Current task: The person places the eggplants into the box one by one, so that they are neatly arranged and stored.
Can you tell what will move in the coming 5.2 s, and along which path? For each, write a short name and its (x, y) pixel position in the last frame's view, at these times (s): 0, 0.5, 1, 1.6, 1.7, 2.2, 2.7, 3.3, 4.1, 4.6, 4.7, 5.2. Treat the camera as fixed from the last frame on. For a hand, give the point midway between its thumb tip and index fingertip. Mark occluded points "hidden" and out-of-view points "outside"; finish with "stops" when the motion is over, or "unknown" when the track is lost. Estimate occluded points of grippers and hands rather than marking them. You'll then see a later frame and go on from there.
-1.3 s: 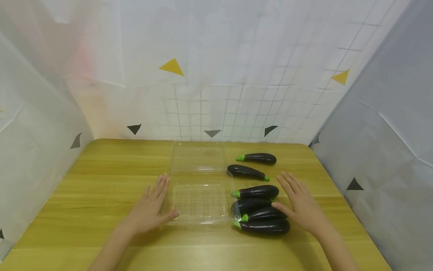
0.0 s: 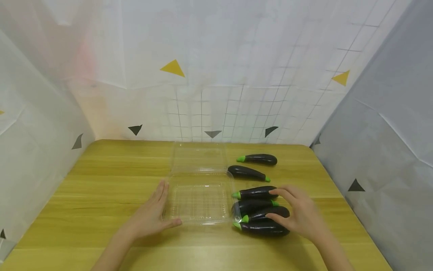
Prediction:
dark purple eggplant with green stem: (264, 227) (264, 227) (264, 227) (264, 227) (264, 227) (263, 229) (263, 230) (271, 232) (266, 211) (260, 203) stops
right hand: (272, 205) (271, 212) (271, 217) (273, 225) (273, 226) (273, 232) (275, 234) (284, 235) (279, 215) (271, 208) stops

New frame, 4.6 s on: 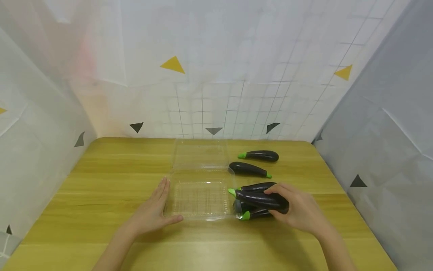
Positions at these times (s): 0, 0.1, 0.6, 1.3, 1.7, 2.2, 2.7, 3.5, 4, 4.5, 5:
dark purple eggplant with green stem: (260, 199) (260, 200) (259, 199) (257, 198) (257, 197) (251, 190) (247, 189) (244, 188) (240, 185) (229, 183) (221, 183)
right hand: (272, 204) (272, 204) (272, 203) (269, 202) (268, 201) (263, 194) (258, 192) (256, 191) (251, 188) (240, 185) (234, 185)

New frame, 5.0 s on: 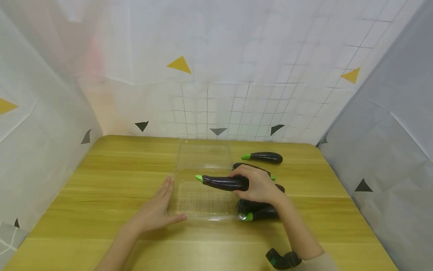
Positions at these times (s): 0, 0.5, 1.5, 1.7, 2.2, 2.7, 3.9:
dark purple eggplant with green stem: (224, 183) (215, 182) (209, 185) (209, 185) stops
right hand: (236, 186) (227, 184) (219, 187) (219, 187) (220, 185) (226, 187) (255, 193)

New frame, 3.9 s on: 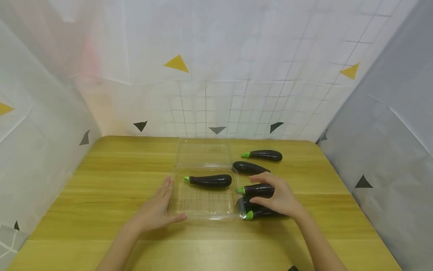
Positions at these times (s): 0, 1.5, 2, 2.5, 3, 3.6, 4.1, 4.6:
dark purple eggplant with green stem: (267, 212) (267, 212) (267, 212) (267, 212) (274, 211) (275, 212) (279, 207) (280, 203)
right hand: (254, 192) (277, 201) (283, 204) (283, 208) (283, 211) (285, 213) (290, 209) (292, 205)

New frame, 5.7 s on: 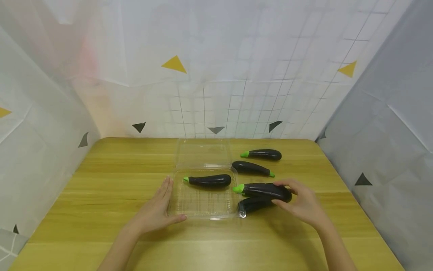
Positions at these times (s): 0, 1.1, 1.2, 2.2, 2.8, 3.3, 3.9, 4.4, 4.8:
dark purple eggplant with green stem: (265, 191) (250, 186) (248, 185) (233, 182) (223, 182) (219, 183) (213, 188) (211, 191) (210, 193)
right hand: (278, 194) (263, 189) (262, 188) (248, 186) (238, 186) (232, 188) (225, 190) (223, 191) (222, 194)

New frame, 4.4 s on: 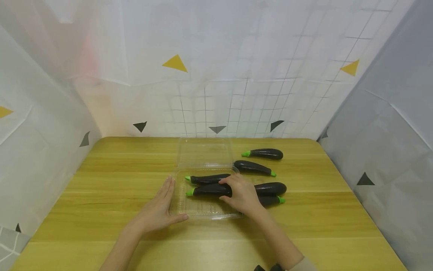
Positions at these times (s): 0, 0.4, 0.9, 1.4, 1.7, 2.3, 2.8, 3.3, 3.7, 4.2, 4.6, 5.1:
right hand: (224, 191) (224, 194) (224, 195) (225, 192) (228, 192) (238, 191) (243, 191) (246, 189) (247, 190) (251, 190) (257, 190) (262, 194)

